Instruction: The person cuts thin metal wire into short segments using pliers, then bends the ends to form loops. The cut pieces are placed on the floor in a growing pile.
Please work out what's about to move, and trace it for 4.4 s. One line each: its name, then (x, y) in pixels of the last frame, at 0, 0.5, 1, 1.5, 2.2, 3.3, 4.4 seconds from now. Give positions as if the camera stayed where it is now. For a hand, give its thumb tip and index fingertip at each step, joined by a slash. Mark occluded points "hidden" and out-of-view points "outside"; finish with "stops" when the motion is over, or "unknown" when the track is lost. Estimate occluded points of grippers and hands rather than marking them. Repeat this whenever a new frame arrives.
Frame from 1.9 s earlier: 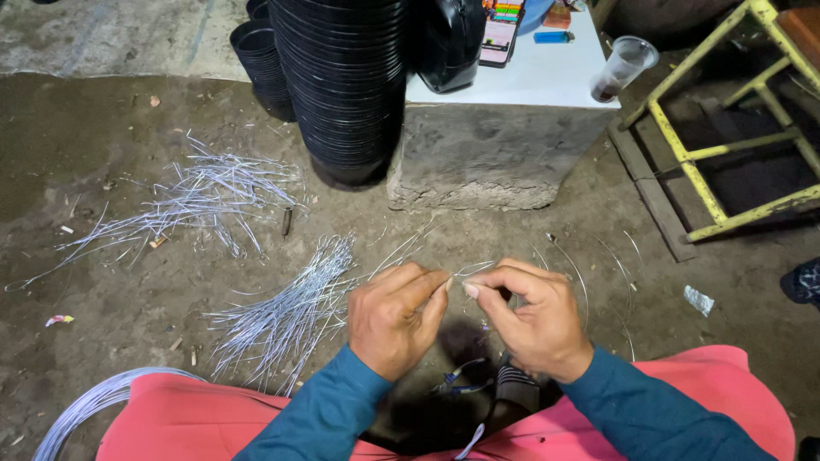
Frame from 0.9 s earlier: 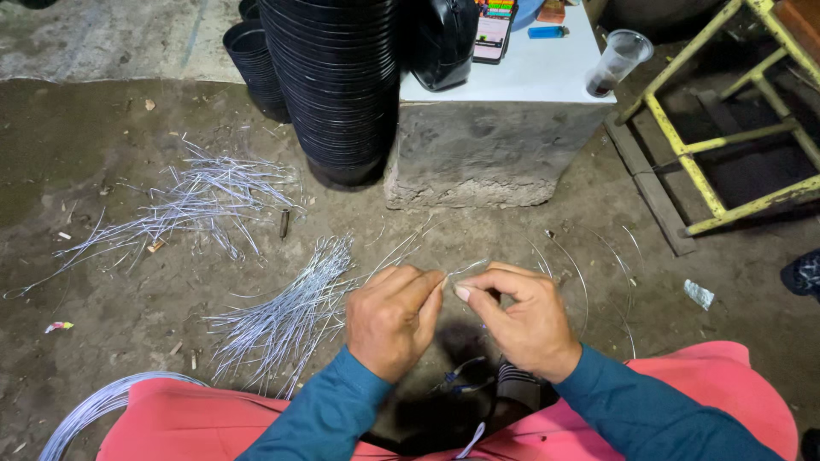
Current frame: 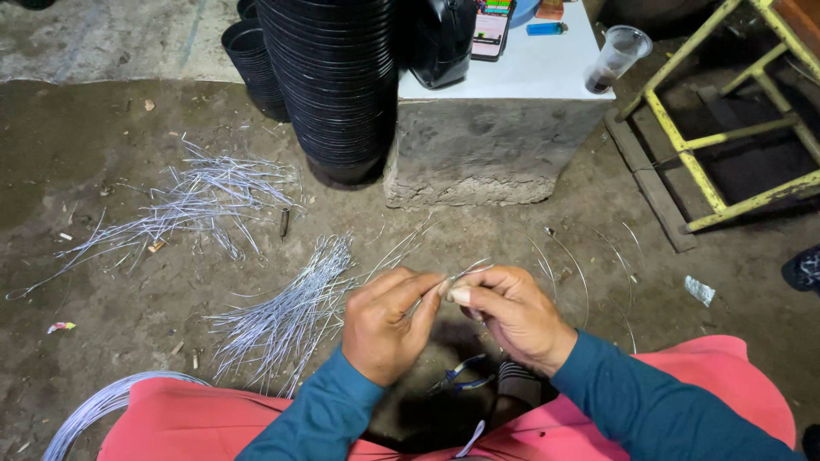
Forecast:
bunch of long thin wire strands: (456, 275) (454, 273) (456, 282) (474, 312) (458, 295) (466, 293) (469, 297)
left hand: (437, 290)/(438, 277) (438, 286)/(440, 272) (444, 298)/(446, 282) (458, 320)/(459, 310) (446, 305)/(447, 296) (449, 309)/(456, 295) (462, 318)/(458, 303)
right hand: (462, 296)/(456, 294) (463, 293)/(454, 290) (464, 291)/(472, 286) (472, 303)/(472, 311) (466, 306)/(469, 290) (481, 298)/(478, 304) (477, 302)/(478, 305)

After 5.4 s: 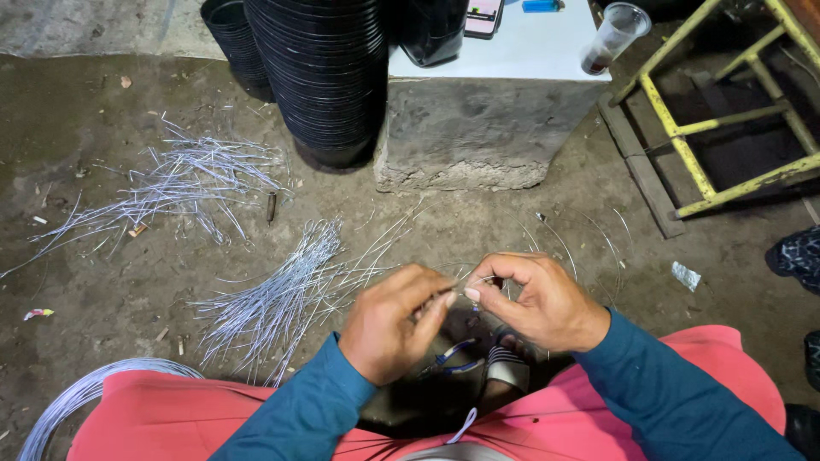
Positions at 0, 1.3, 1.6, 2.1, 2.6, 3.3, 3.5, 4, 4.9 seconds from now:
bunch of long thin wire strands: (463, 283) (391, 254) (352, 252) (331, 197) (382, 130) (396, 101) (453, 96) (522, 141) (535, 171)
blue and cream handled pliers: (451, 360) (451, 360) (451, 360) hidden hidden (441, 367) (417, 341) (427, 292) (448, 291)
left hand: (444, 302)/(448, 286) (449, 293)/(443, 283) (444, 278)/(449, 266) (413, 270)/(417, 262) (411, 266)/(411, 253) (380, 252)/(375, 237) (367, 251)/(358, 228) (359, 266)/(356, 225) (374, 282)/(385, 229)
right hand: (471, 292)/(471, 291) (493, 255)/(485, 267) (455, 273)/(441, 279) (454, 365)/(444, 347) (452, 354)/(448, 343) (456, 364)/(449, 348) (435, 345)/(432, 332) (444, 306)/(443, 292) (454, 308)/(464, 296)

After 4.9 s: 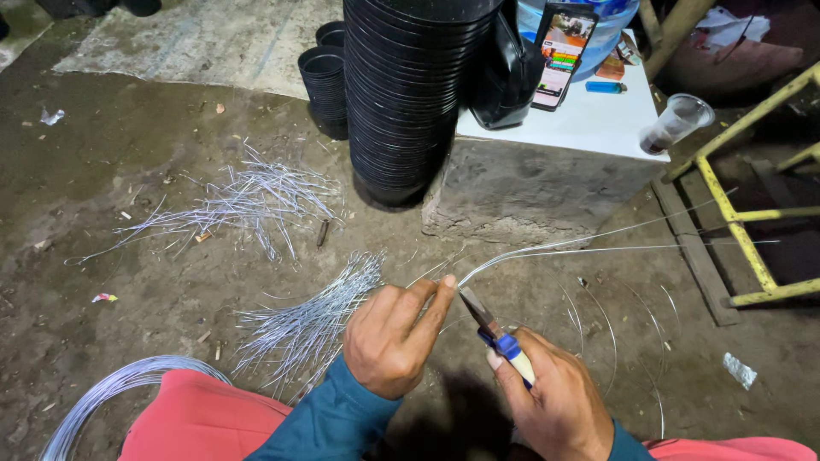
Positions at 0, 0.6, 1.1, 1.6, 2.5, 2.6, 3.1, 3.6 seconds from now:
bunch of long thin wire strands: (596, 243) (554, 265) (563, 270) (611, 244) (595, 257) (602, 245) (553, 207) (534, 201)
left hand: (427, 320)/(447, 273) (434, 318)/(451, 278) (435, 321)/(452, 277) (446, 317)/(452, 293) (442, 328)/(455, 290) (446, 326)/(454, 291) (458, 318)/(456, 312) (458, 312)/(468, 320)

